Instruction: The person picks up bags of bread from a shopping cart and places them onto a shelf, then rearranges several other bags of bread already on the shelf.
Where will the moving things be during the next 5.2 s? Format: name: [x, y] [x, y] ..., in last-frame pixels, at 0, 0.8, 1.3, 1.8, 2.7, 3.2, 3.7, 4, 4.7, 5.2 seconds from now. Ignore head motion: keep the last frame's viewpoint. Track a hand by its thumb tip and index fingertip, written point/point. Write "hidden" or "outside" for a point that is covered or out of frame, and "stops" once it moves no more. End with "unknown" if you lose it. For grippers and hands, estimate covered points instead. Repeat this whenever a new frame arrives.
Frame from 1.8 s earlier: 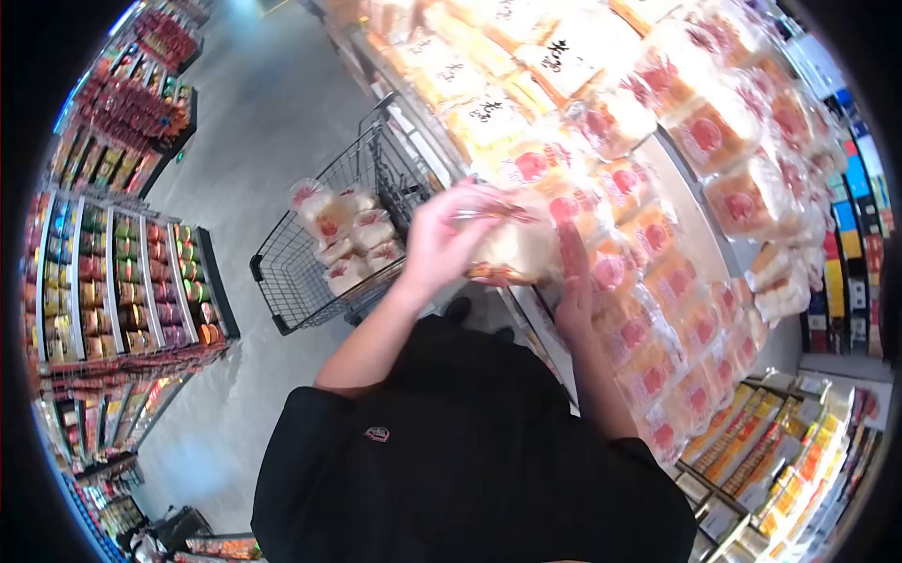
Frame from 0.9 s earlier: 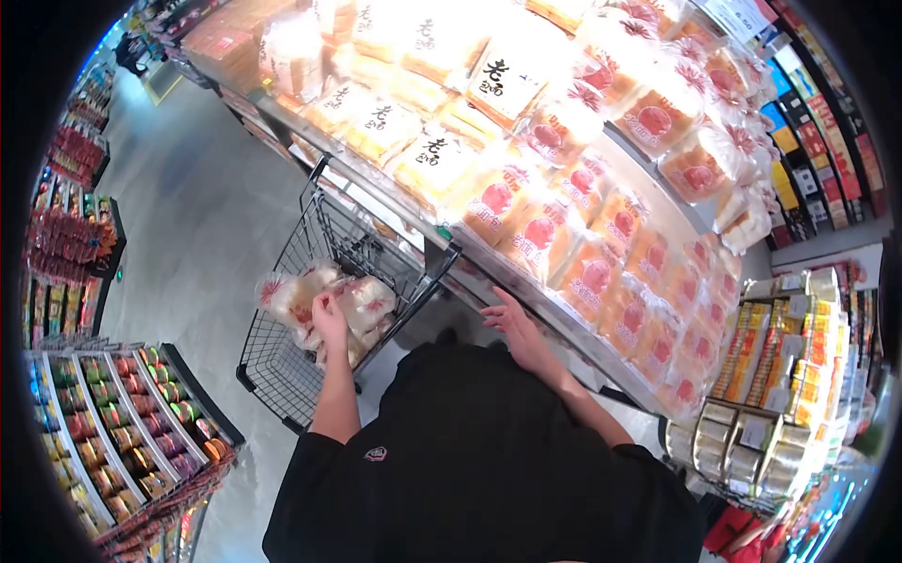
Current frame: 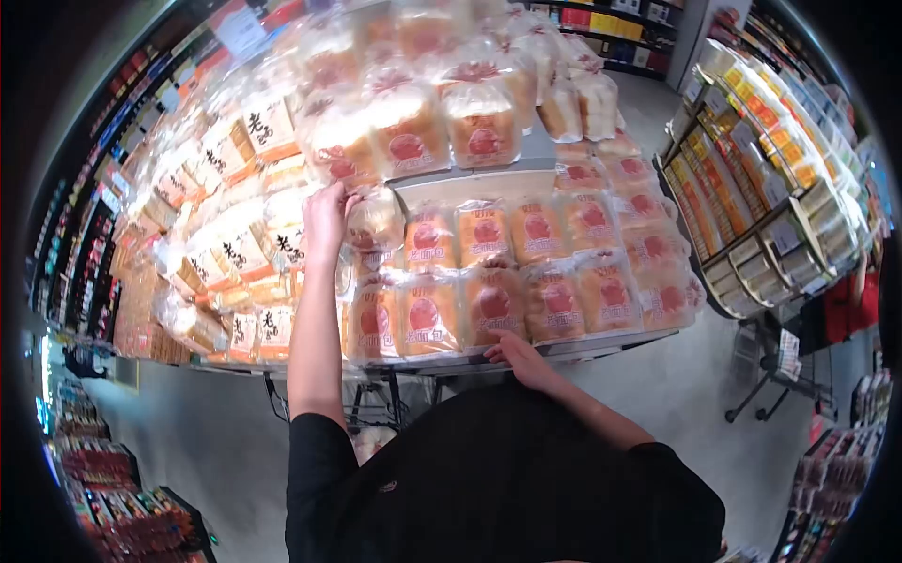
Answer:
clear bread bag with red print: [374, 220] [495, 303] [513, 287] [484, 288] [485, 276] [489, 280] [488, 280] [490, 284] [510, 263] [527, 271]
left hand: [359, 197]/[345, 199] [460, 271]/[453, 249] [484, 313]/[480, 293] [460, 286]/[489, 292] [464, 269]/[490, 282] [465, 265]/[490, 278] [465, 264]/[492, 277] [468, 272]/[493, 282] [503, 275]/[477, 222] [535, 258]/[531, 234]
right hand: [502, 341]/[490, 334] [507, 334]/[529, 271] [522, 314]/[538, 280] [526, 285]/[518, 259] [531, 240]/[504, 237] [530, 243]/[502, 245] [526, 244]/[501, 248] [521, 243]/[502, 243] [536, 260]/[535, 243] [549, 275]/[548, 232]

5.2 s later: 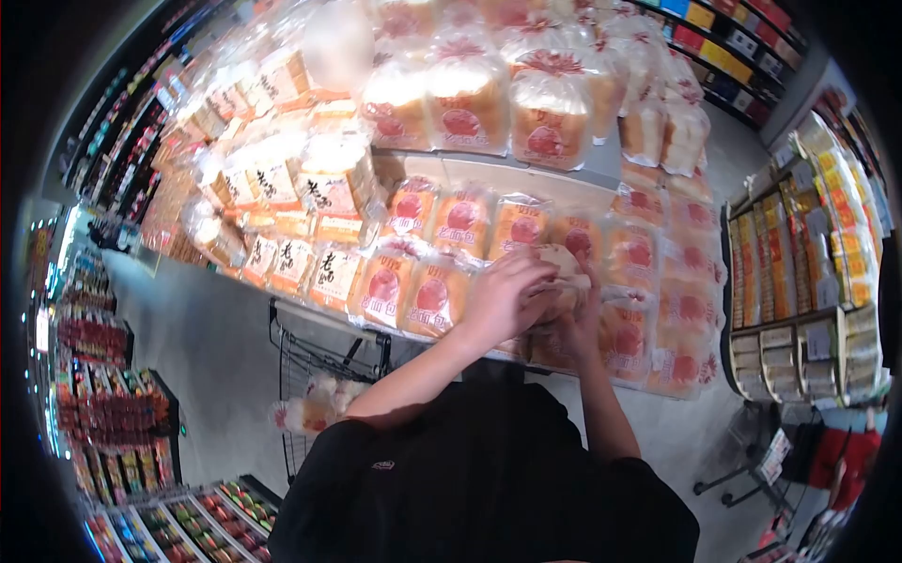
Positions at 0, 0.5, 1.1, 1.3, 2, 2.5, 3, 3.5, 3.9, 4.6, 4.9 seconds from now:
clear bread bag with red print: [348, 398] [348, 398] [348, 398] [348, 398] [348, 398] [348, 398] [348, 398] [348, 401] [314, 412] [410, 443] [465, 437]
clear bread bag with red print: [552, 286] [538, 312] [322, 386] [305, 384] stops
left hand: [553, 293]/[556, 267] [497, 319]/[498, 302] [258, 397]/[263, 389] [255, 393]/[257, 387] [300, 399]/[294, 391] [393, 439]/[387, 420] [388, 430]/[383, 420] [345, 401]/[342, 396] [286, 413]/[289, 412] [298, 425]/[330, 394] [394, 456]/[417, 434]
right hand: [563, 313]/[582, 262] [570, 327]/[546, 286] [384, 383]/[382, 355] [390, 387]/[389, 368] [405, 417]/[408, 404] [504, 422]/[510, 425] [513, 461]/[515, 458] [477, 436]/[484, 435] [420, 446]/[428, 441] [389, 447]/[382, 430] [462, 479]/[460, 451]

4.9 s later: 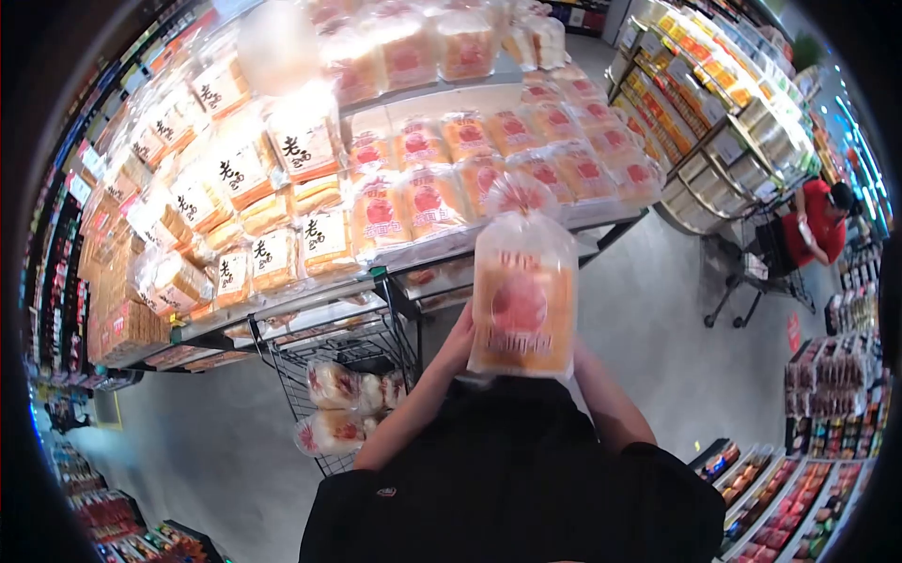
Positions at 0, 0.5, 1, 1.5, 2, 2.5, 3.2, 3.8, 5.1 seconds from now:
clear bread bag with red print: [524, 286] [590, 234] [627, 192] [629, 144] [608, 117] [592, 110] [565, 84] [523, 59] [527, 51]
left hand: [486, 312]/[489, 292] [579, 211]/[601, 232] [615, 165]/[634, 192] [616, 118]/[633, 140] [600, 95]/[611, 111] [605, 111]/[578, 94] [569, 46]/[564, 43] [526, 27]/[518, 28] [537, 44]/[514, 35]
right hand: [555, 299]/[532, 289] [657, 222]/[627, 201] [686, 184]/[656, 170] [680, 133]/[650, 124] [648, 103]/[623, 102] [625, 96]/[607, 96] [576, 67]/[570, 62] [539, 53]/[532, 54] outside

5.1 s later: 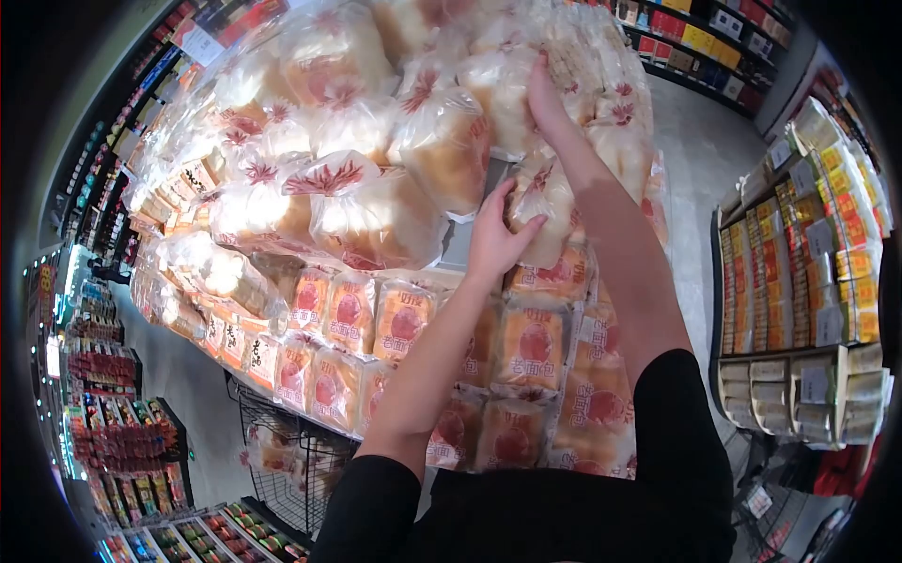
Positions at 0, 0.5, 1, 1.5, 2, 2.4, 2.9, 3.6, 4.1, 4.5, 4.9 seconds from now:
clear bread bag with red print: [541, 208] [546, 203] [545, 200] [545, 200] [545, 206] [548, 211] [549, 212] [543, 212] [537, 227] stops
clear bread bag with red print: [623, 152] [623, 152] [623, 152] [623, 152] [623, 152] [619, 163] [615, 164] [617, 171] stops
left hand: [542, 219]/[511, 183] [540, 219]/[512, 182] [540, 220]/[514, 181] [538, 221]/[513, 186] [540, 219]/[516, 188] [537, 214]/[515, 190] [541, 214]/[518, 196] [530, 206]/[512, 190] [477, 370]/[473, 356] [331, 474]/[334, 471] [288, 482]/[289, 480]
right hand: [535, 59]/[535, 60] [580, 49]/[567, 53] [534, 28]/[511, 51] [581, 63]/[568, 64] [546, 61]/[536, 62] [668, 159]/[676, 152] [645, 165]/[648, 158] [559, 215]/[574, 199] [554, 382]/[546, 369] [429, 468]/[423, 462] [301, 511]/[304, 511]

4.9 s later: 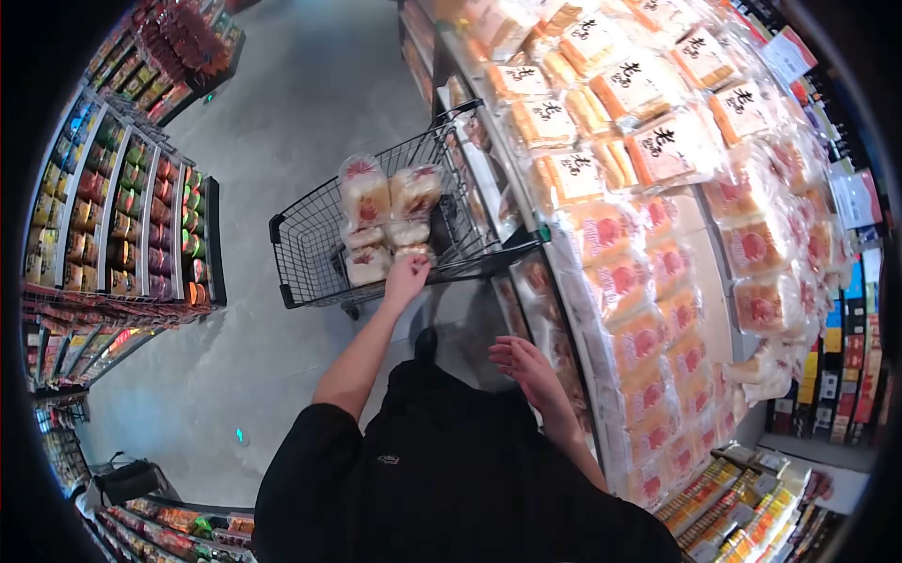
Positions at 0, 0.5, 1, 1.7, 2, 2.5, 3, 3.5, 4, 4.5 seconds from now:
clear bread bag with red print: [417, 190] [422, 192] [424, 194] [636, 358] [680, 421] [659, 412] [690, 397] [689, 393] [679, 385] [678, 387]
left hand: [428, 265]/[424, 261] [430, 184]/[431, 174] [414, 173]/[419, 169] [703, 364]/[711, 368] [735, 440]/[735, 443] [692, 395]/[714, 384] [712, 380]/[697, 397] [706, 378]/[698, 398] [694, 372]/[688, 394] [690, 376]/[685, 395]
right hand: [514, 343]/[498, 339] [509, 344]/[496, 339] [522, 360]/[509, 354] [609, 413]/[665, 357] [658, 437]/[701, 424] [653, 434]/[681, 433] [705, 438]/[704, 425] [715, 431]/[710, 409] [701, 421]/[694, 401] [704, 421]/[694, 402]

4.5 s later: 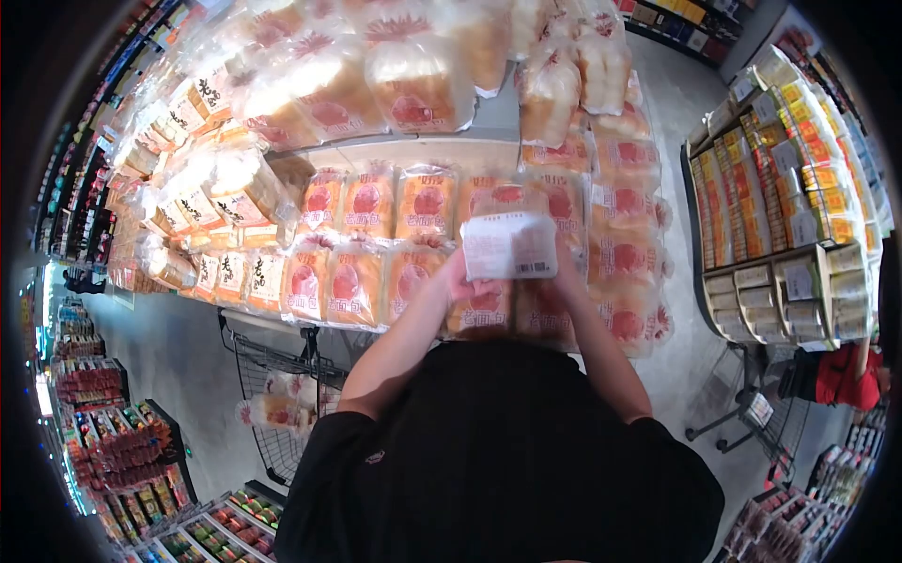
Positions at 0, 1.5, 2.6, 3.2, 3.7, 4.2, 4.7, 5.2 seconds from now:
clear bread bag with red print: [509, 239] [585, 235] [612, 102] [617, 102] [610, 109] [594, 109] [599, 113] [602, 109]
left hand: [479, 237]/[504, 250] [597, 198]/[601, 184] [616, 60]/[604, 57] [622, 73]/[612, 53] [589, 168]/[584, 151] [496, 268]/[493, 262] [483, 283]/[482, 278] [474, 293]/[472, 289]
right hand: [560, 231]/[533, 231] [612, 223]/[601, 208] [633, 103]/[615, 93] [630, 103]/[624, 90] [646, 105]/[635, 94] [625, 111]/[609, 104] [637, 117]/[618, 107] [655, 127]/[646, 120]

